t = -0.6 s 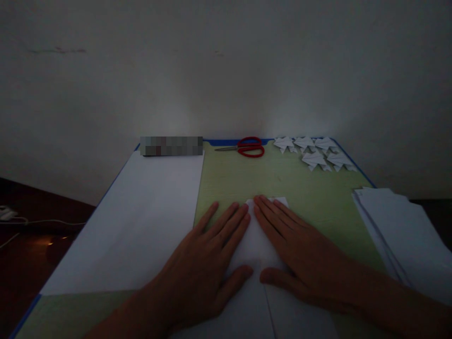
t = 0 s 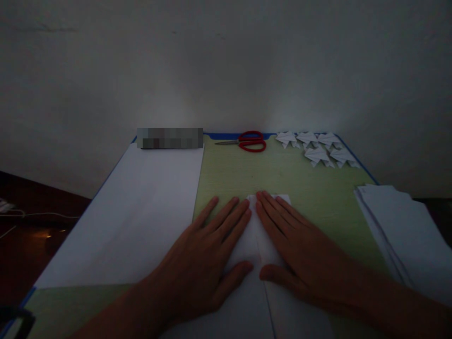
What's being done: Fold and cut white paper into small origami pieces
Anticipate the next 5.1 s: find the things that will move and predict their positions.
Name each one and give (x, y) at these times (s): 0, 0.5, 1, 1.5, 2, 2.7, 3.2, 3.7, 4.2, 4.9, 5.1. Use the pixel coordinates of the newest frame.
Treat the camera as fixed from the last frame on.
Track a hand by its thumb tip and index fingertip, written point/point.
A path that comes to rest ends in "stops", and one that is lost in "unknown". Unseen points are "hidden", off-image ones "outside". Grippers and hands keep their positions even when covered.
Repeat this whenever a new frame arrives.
white paper folded into a triangle: (239, 303) (236, 311) (227, 309) (232, 281) (234, 280) (234, 279) (236, 275) (223, 319) stops
white paper strip: (293, 268) (300, 271) (288, 257) (292, 251) (292, 251) (306, 252) (321, 244) (326, 283) hidden outside outside
right hand: (259, 268)/(256, 207) (269, 266)/(268, 205) (277, 286)/(269, 230) (281, 292)/(275, 234) (267, 314)/(272, 242) (272, 318)/(282, 245) (313, 296)/(306, 241) outside outside (399, 205)/(367, 183) (391, 209)/(362, 188)

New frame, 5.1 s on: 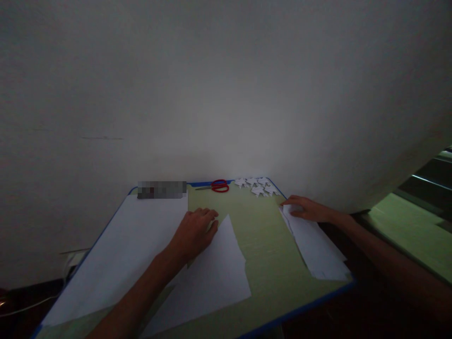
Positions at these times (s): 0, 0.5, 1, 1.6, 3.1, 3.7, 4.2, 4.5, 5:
white paper folded into a triangle: (212, 281) (212, 281) (210, 285) (212, 293) outside outside outside stops
red-handled scissors: (215, 186) (215, 186) (211, 189) (229, 189) outside outside outside outside outside
left hand: (215, 222)/(219, 221) (221, 234)/(222, 225) (223, 248)/(219, 230) (223, 253)/(220, 233) outside outside outside outside outside
right hand: (289, 213)/(280, 206) (263, 195)/(257, 191) (216, 192)/(214, 186) (230, 202)/(232, 196) outside outside outside outside outside

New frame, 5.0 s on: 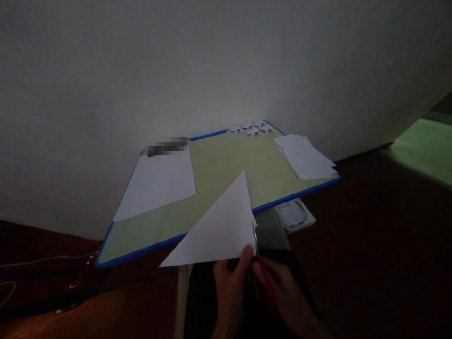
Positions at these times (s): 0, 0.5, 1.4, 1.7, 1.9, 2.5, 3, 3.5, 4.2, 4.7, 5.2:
red-handled scissors: (261, 266) (262, 265) (262, 268) (262, 268) (262, 268) (262, 267) (261, 266) (261, 277) (264, 275) (265, 272) (260, 262)
left hand: (252, 246)/(252, 267) (251, 246)/(252, 265) (249, 245)/(249, 257) (250, 245)/(250, 260) (250, 246)/(251, 257) (250, 246)/(251, 262) (250, 246)/(248, 250) (247, 246)/(246, 247) (246, 245)/(247, 257) (248, 244)/(246, 247) (247, 246)/(245, 247)
right hand: (253, 263)/(253, 283) (254, 262)/(254, 284) (253, 265)/(255, 288) (253, 266)/(255, 290) (253, 266)/(255, 291) (254, 266)/(255, 290) (254, 266)/(253, 289) (251, 273)/(256, 293) (256, 276)/(253, 295) (255, 269)/(257, 297) (251, 258)/(254, 284)

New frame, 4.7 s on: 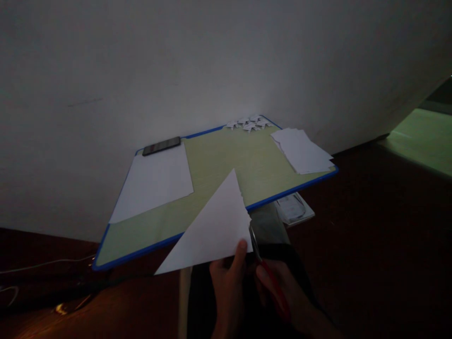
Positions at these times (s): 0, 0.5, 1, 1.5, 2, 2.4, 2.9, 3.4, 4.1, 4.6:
red-handled scissors: (263, 266) (259, 258) (257, 252) (258, 252) (257, 251) (258, 251) (259, 250) (259, 251) (259, 251) (259, 256)
left hand: (246, 240)/(245, 243) (245, 242)/(243, 243) (246, 242)/(248, 251) (246, 243)/(249, 253) (247, 243)/(249, 254) (246, 244)/(247, 253) (248, 246)/(246, 248) unknown
right hand: (253, 265)/(257, 291) (249, 253)/(253, 279) (248, 248)/(252, 272) (247, 247)/(251, 272) (248, 246)/(250, 271) (250, 247)/(250, 271) (251, 245)/(253, 271) (251, 246)/(251, 273) (250, 248)/(248, 271) (250, 251)/(249, 272)

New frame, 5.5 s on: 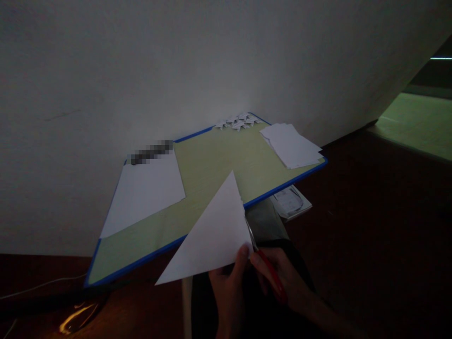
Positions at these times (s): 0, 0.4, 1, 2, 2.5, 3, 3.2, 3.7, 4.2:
white paper folded into a triangle: (215, 236) (213, 238) (215, 244) (222, 252) stops
left hand: (245, 246)/(242, 246) (242, 247)/(241, 254) (247, 257)/(246, 262) (250, 267)/(241, 259) (252, 267)/(246, 258) stops
right hand: (248, 255)/(258, 279) (252, 262)/(249, 286) (249, 251)/(254, 278) (251, 246)/(249, 269) (251, 246)/(251, 269) (250, 245)/(250, 268) stops

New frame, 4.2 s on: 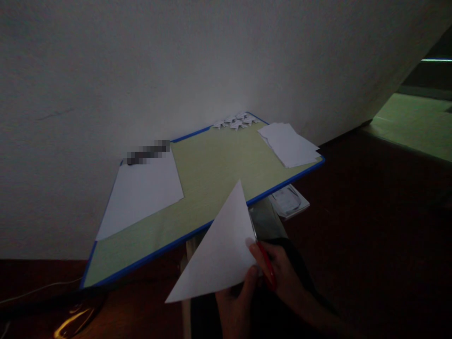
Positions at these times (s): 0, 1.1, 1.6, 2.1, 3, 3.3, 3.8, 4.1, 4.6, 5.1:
white paper folded into a triangle: (223, 251) (221, 253) (214, 258) (202, 249) (219, 247) (224, 251) (214, 243) (215, 242) (176, 198) (179, 183)
red-handled scissors: (261, 249) (264, 220) (294, 207) (280, 136) (273, 208) (274, 207) (294, 152) (283, 133) (238, 131) (196, 141)
left hand: (252, 266)/(245, 259) (246, 269)/(233, 264) (228, 264)/(224, 265) (216, 248)/(216, 255) (232, 252)/(228, 248) (238, 255)/(230, 256) (217, 247)/(209, 246) (213, 248)/(208, 246) (172, 193)/(145, 177) (158, 165)/(155, 161)
right hand: (249, 246)/(248, 265) (246, 220)/(247, 219) (275, 203)/(275, 208) (277, 141)/(279, 145) (254, 206)/(258, 217) (252, 210)/(259, 216) (283, 159)/(284, 162) (285, 142)/(284, 139) (240, 135)/(241, 130) (198, 147)/(197, 141)

